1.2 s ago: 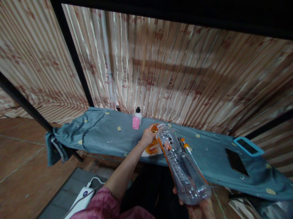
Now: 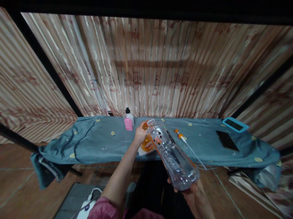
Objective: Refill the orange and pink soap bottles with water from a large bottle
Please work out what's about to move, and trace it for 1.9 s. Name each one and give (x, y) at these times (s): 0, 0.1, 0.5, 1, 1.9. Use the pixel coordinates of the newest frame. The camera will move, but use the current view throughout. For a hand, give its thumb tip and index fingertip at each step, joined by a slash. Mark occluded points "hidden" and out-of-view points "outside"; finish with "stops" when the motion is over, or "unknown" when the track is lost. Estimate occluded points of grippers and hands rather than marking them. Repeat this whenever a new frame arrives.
right hand: (192, 181)/(183, 171) (192, 182)/(182, 169) (191, 184)/(183, 169) (190, 184)/(183, 170) (189, 183)/(184, 163)

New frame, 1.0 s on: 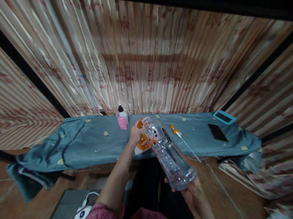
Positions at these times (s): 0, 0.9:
right hand: (189, 184)/(181, 168) (189, 182)/(182, 161)

